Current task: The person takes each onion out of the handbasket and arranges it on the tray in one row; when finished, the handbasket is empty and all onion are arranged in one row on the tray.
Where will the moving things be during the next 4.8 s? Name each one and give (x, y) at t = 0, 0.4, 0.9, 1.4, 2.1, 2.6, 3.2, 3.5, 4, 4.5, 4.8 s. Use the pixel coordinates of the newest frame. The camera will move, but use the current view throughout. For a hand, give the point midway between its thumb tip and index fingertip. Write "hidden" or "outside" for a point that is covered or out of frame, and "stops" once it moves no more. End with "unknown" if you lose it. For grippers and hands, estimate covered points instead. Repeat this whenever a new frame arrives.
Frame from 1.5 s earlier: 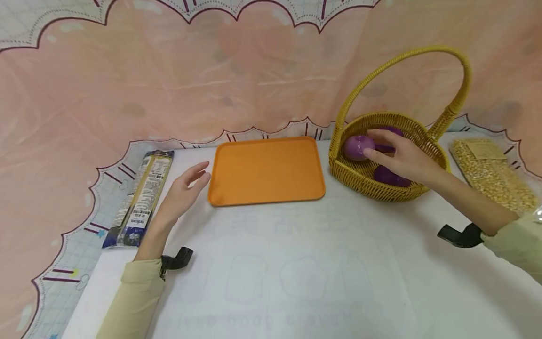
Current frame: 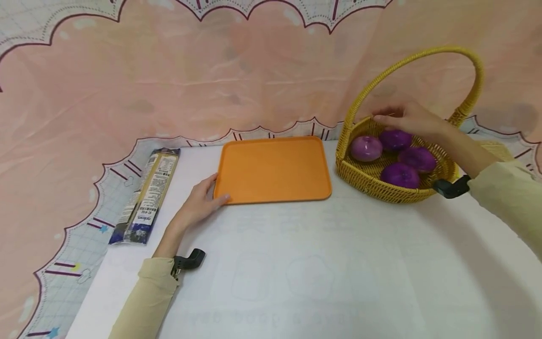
right hand: (367, 117) (375, 115) (376, 125) (385, 118) (386, 118) (385, 119) (383, 127) stops

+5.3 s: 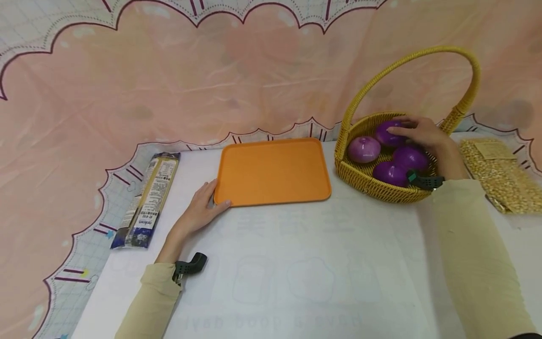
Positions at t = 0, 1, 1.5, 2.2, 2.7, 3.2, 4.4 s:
dark purple onion: (391, 133) (397, 121) (402, 116) (412, 107) (396, 126) (371, 143) (327, 163)
right hand: (383, 124) (391, 111) unknown

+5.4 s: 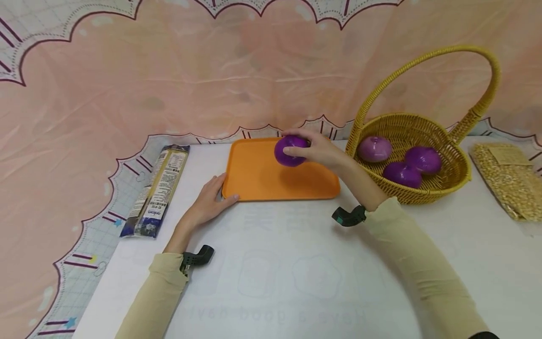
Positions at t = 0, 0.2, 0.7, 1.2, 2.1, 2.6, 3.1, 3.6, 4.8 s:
dark purple onion: (291, 151) (285, 149) (264, 146) (248, 143) (240, 145) stops
right hand: (276, 142) (269, 140) (251, 137) (238, 133) (232, 137) (233, 136) (232, 136) (231, 136) (320, 169)

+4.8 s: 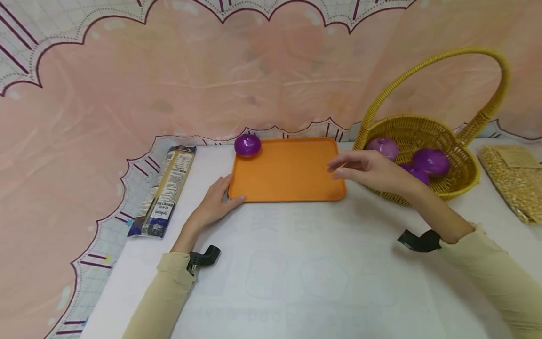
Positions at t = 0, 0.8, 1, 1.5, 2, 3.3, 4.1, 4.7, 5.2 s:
right hand: (327, 170) (383, 146) (389, 140) (394, 145) (403, 137) (374, 138) (372, 141) (369, 146) (367, 148)

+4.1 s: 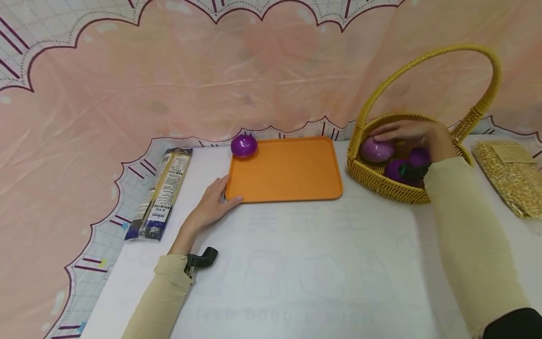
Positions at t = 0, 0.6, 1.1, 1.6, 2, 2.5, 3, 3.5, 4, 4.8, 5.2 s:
light purple onion: (377, 150) (376, 153) (373, 155) (373, 154) (374, 154) (381, 140) (395, 133) (397, 146) (373, 161) (332, 182) (317, 179)
right hand: (367, 139) (365, 144) (363, 146) (360, 147) (360, 147) (368, 132) (385, 124) (383, 134) (360, 147) (319, 171) (306, 168)

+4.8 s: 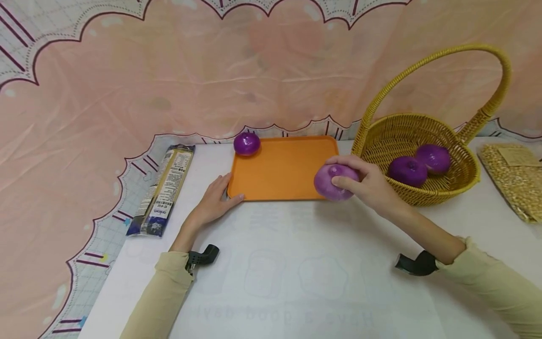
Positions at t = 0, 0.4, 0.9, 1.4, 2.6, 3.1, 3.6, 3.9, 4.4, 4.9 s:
light purple onion: (336, 182) (321, 179) (306, 164) (296, 147) (277, 139) (276, 142) stops
right hand: (323, 171) (309, 168) (297, 151) (289, 134) (269, 129) stops

